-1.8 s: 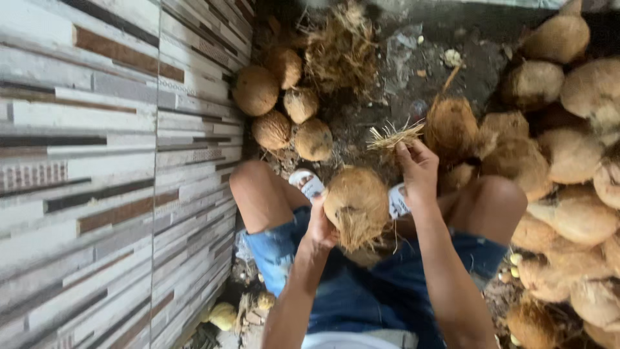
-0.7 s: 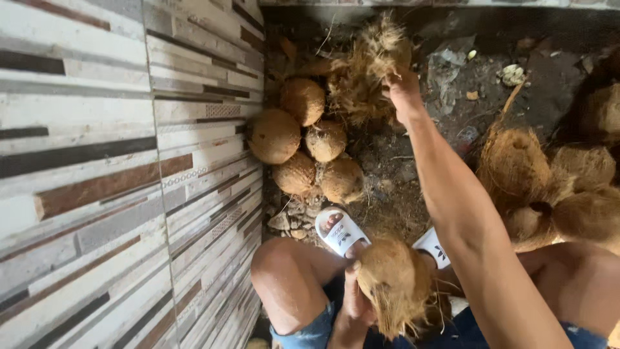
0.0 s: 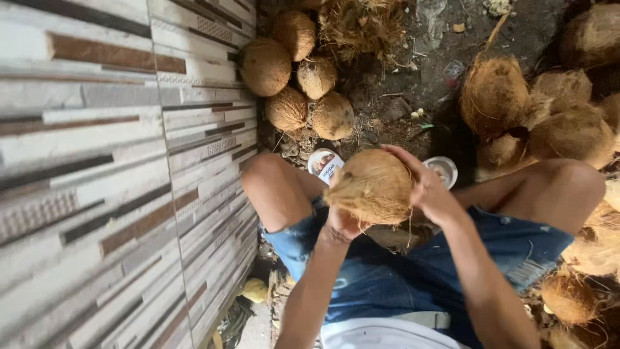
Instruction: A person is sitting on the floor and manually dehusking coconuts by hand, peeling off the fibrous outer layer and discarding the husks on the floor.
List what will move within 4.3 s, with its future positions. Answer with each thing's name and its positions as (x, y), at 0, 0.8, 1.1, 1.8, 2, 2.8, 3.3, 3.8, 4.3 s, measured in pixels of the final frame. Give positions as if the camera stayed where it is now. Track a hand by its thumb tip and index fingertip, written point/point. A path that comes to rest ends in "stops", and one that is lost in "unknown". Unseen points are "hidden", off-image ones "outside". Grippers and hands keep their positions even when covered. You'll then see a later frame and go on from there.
partly husked coconut with a fibrous tip: (373, 186) (403, 217) (392, 226) (407, 251) (410, 256) (417, 243) (422, 249) (418, 241) (424, 244)
left hand: (342, 171)/(375, 172) (342, 220)/(393, 199) (350, 219)/(384, 206) (368, 219)/(393, 211) (374, 226)/(397, 218) (402, 263)/(389, 203) (402, 259)/(395, 203) (409, 259)/(394, 197) (408, 261)/(396, 203)
right hand: (419, 198)/(382, 153) (434, 258)/(450, 216) (458, 257)/(455, 252) (452, 255)/(456, 255) (464, 270)/(461, 269) (437, 223)/(454, 223) (461, 248)/(462, 255) (446, 224)/(463, 242) (461, 245)/(463, 261)

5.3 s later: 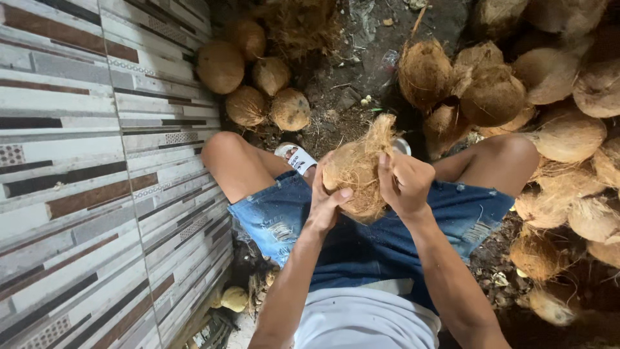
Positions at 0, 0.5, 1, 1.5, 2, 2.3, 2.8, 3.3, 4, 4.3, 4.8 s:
partly husked coconut with a fibrous tip: (357, 178) (366, 176) (358, 167) (361, 168) (368, 164) (356, 141) (339, 122) (347, 162) (356, 172) (366, 172) (350, 168)
wad of brown husk fibers: hidden hidden hidden hidden hidden hidden hidden hidden (416, 171) (417, 192) (419, 154)
left hand: (352, 197)/(334, 154) (348, 208)/(354, 155) (355, 191)/(328, 144) (355, 182)/(334, 146) (347, 162)/(345, 148) (336, 150)/(318, 145) (320, 119)/(306, 128) (353, 186)/(316, 152) (359, 197)/(329, 151) (362, 202)/(341, 144) (347, 191)/(321, 151)
right hand: (385, 158)/(395, 190) (405, 189)/(406, 199) (372, 157)/(393, 181) (391, 182)/(392, 186) (396, 192)/(395, 180) (387, 212)/(387, 223) (448, 239)/(441, 262) (416, 142)/(404, 140) (394, 146)/(389, 169) (409, 200)/(402, 185) (400, 140)/(406, 136)

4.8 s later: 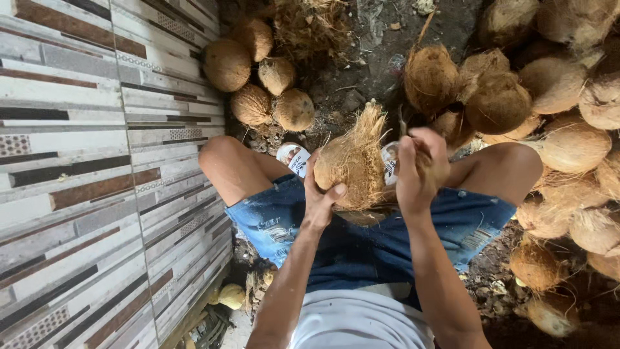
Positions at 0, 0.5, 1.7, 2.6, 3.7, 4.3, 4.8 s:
partly husked coconut with a fibrous tip: (351, 170) (352, 181) (350, 181) (352, 185) (362, 181) stops
wad of brown husk fibers: (420, 158) (417, 152) (412, 162) (395, 165) (406, 172) (412, 173) (404, 180)
left hand: (348, 193)/(322, 152) (347, 206)/(326, 158) (339, 206)/(326, 162) (344, 208)/(331, 166) (358, 213)/(331, 155) (353, 213)/(337, 160) (352, 186)/(337, 162)
right hand: (402, 143)/(408, 140) (403, 147)/(396, 146) (392, 164)/(389, 152) (380, 156)/(373, 166) (397, 158)/(401, 191) (386, 178)/(402, 188) (391, 164)/(397, 192)

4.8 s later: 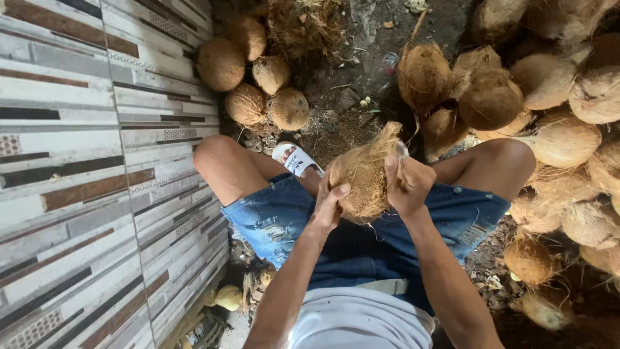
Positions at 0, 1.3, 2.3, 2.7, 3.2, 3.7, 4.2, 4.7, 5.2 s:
partly husked coconut with a fibrous tip: (361, 180) (356, 169) (356, 161) (354, 158) (355, 166) (353, 166) (354, 160) (347, 157) (343, 159)
wad of brown husk fibers: (404, 175) (415, 159) (406, 174) (412, 170) (399, 140) (391, 147) (398, 164) (402, 142) (383, 152)
left hand: (351, 181)/(337, 158) (347, 182)/(330, 154) (349, 176)/(329, 148) (350, 175)/(324, 150) (356, 178)/(328, 141) (352, 183)/(333, 151) (337, 167)/(328, 158) (347, 180)/(317, 147) (349, 183)/(312, 148)
right hand: (392, 160)/(397, 188) (408, 148)/(397, 156) (412, 172)/(415, 186) (431, 153)/(431, 171) (378, 147)/(399, 165) (379, 137)/(387, 170) (392, 147)/(389, 158) (393, 127)/(382, 137) (361, 148)/(379, 167)

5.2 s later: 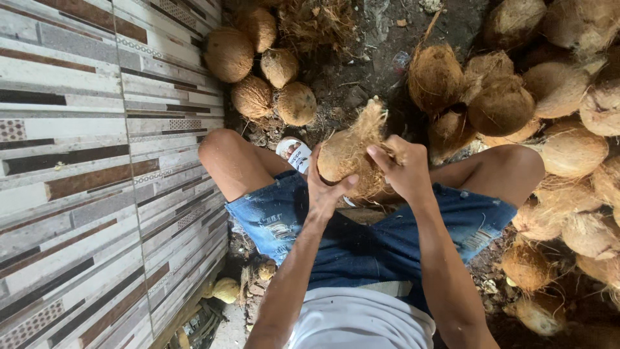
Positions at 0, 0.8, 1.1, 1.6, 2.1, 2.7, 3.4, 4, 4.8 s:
partly husked coconut with a fibrous tip: (352, 161) (354, 157) (355, 151) (352, 129) (325, 135) (334, 149) (327, 130) (330, 131) (362, 160)
wad of brown husk fibers: (393, 155) (407, 179) (407, 186) (417, 198) (424, 160) (380, 69) outside outside hidden
left hand: (357, 185)/(320, 148) (357, 169)/(328, 141) (354, 164)/(325, 144) (358, 139)/(326, 118) (319, 145)/(296, 121) (323, 164)/(307, 136) (322, 137)/(313, 125) (322, 141)/(309, 127) (323, 129)/(342, 132)
right hand: (371, 151)/(388, 170) (384, 175)/(382, 183) (392, 179)/(391, 193) (405, 209)/(409, 204) (411, 155)/(414, 142) (371, 84)/(381, 58) outside outside (401, 141)/(386, 137)

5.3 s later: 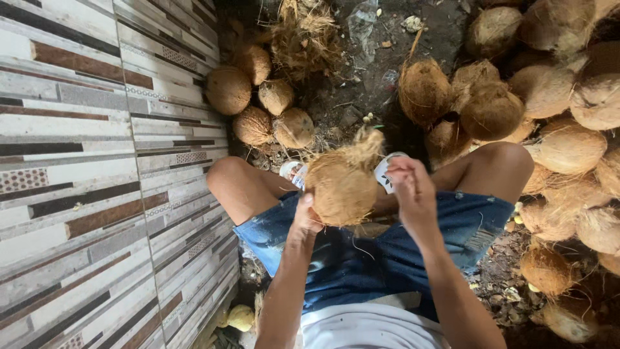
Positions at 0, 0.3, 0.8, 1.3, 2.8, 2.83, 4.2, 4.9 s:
partly husked coconut with a fibrous tip: (341, 187) (337, 192) (354, 202) (348, 199) (349, 201) (349, 200) (355, 206) (353, 189)
small strip of brown husk: hidden hidden hidden hidden hidden hidden (370, 149) (400, 146)
left hand: (309, 189)/(336, 174) (304, 202)/(330, 181) (308, 188)/(345, 185) (316, 186)/(341, 179) (317, 185)/(345, 181) (317, 185)/(345, 182) (322, 187)/(357, 188) (305, 184)/(337, 176)
right hand: (397, 181)/(391, 165) (383, 166)/(378, 167) (386, 165)/(385, 166) (366, 177)/(374, 168) (351, 173)/(368, 170) (353, 172)/(368, 171) (375, 166)/(374, 173) (384, 154)/(383, 152)

